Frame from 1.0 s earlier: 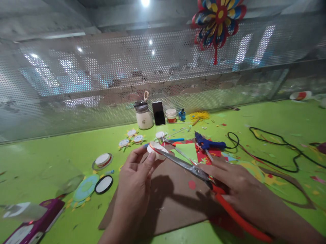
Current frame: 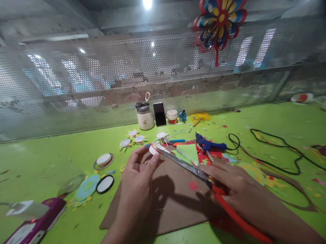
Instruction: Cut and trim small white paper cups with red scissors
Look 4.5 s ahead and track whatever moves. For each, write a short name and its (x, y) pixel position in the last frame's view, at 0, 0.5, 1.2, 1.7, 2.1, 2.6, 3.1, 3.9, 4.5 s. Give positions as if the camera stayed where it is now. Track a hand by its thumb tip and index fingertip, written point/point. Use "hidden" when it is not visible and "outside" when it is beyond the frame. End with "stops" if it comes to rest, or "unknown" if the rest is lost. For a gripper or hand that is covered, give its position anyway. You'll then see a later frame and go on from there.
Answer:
right hand: (221, 184)/(202, 177) (221, 182)/(200, 170) (217, 184)/(199, 174) (220, 183)/(200, 173) (223, 181)/(201, 169) (226, 183)/(200, 168) (223, 182)/(200, 168) stops

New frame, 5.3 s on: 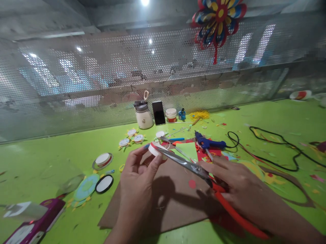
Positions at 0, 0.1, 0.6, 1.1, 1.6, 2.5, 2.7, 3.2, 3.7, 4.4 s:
white paper cup base with red stripe: (157, 150) (157, 150) (157, 150) (157, 150) (157, 150) (156, 150) (156, 150) (156, 151) (154, 150) (148, 148)
scissors with red and yellow handles: (205, 175) (205, 175) (205, 176) (204, 176) (205, 175) (204, 175) (204, 175) (204, 176) (206, 165) (203, 163)
left hand: (162, 152)/(152, 148) (163, 151)/(152, 148) (162, 151)/(151, 147) (162, 151)/(151, 147) (164, 154)/(151, 146) (155, 150)/(151, 146) (156, 150)/(152, 147) (156, 151)/(152, 148) (152, 150)/(147, 143) (152, 150)/(142, 138)
right hand: (223, 182)/(199, 167) (225, 182)/(200, 167) (223, 183)/(202, 176) (222, 182)/(201, 172) (223, 182)/(202, 172) (222, 182)/(200, 171) (221, 181)/(200, 171) (224, 184)/(201, 175) (214, 174)/(200, 161) (209, 174)/(195, 162)

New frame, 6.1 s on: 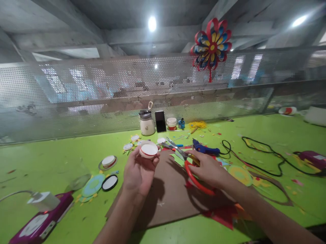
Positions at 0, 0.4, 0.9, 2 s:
white paper cup base with red stripe: (149, 150) (149, 153) (147, 149) (109, 146)
scissors with red and yellow handles: (184, 157) (170, 163) (164, 161) (165, 164)
left hand: (140, 147)/(147, 143) (144, 149)/(149, 147) (141, 147)/(143, 147) (99, 145)/(111, 142)
right hand: (187, 164)/(183, 155) (174, 172)/(171, 161) (163, 166)/(165, 159) (166, 170)/(168, 164)

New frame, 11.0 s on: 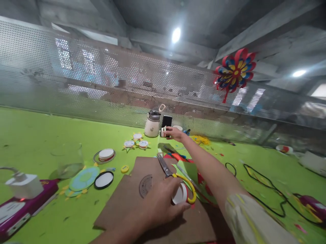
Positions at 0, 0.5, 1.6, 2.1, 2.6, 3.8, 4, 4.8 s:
white paper cup base with red stripe: (179, 195) (179, 194) (179, 187) (171, 169) (182, 177) (171, 176) (171, 176) (185, 189)
white paper cup base with cut petals: (165, 132) (173, 129) (160, 143) stops
left hand: (188, 207)/(186, 190) (186, 206)/(186, 189) (181, 197)/(187, 180) (171, 163)/(177, 170) (181, 173)/(184, 171) (169, 167)/(178, 175) (168, 166)/(178, 174) (183, 188)/(186, 173)
right hand: (162, 131)/(161, 130) (178, 125)/(166, 127) (159, 138)/(158, 134) (186, 162)/(185, 160) (194, 182)/(189, 181) (182, 206)/(179, 208) (180, 211)/(178, 213) (186, 211)/(184, 175)

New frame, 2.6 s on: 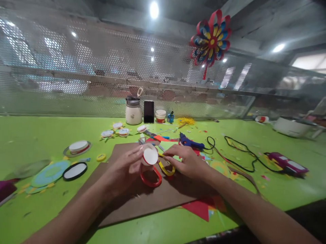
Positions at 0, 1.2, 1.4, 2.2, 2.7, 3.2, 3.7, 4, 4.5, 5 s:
white paper cup base with red stripe: (150, 155) (141, 157) (142, 157) (155, 166) (159, 167) (152, 163) (154, 176) (153, 176) (156, 185) (156, 186)
left hand: (148, 151)/(154, 149) (140, 148)/(149, 154) (139, 148)/(149, 153) (150, 165)/(159, 151) (152, 167)/(162, 153) (151, 161)/(159, 155) (155, 166)/(163, 175) (155, 167)/(163, 173) (160, 178)/(167, 179) (161, 182)/(169, 181)
right hand: (167, 158)/(162, 159) (156, 183)/(154, 185) (155, 187)/(154, 189) (157, 185)/(154, 153) (157, 180)/(155, 154) (170, 170)/(159, 151) (174, 157)/(171, 156) (172, 159)/(170, 158) stops

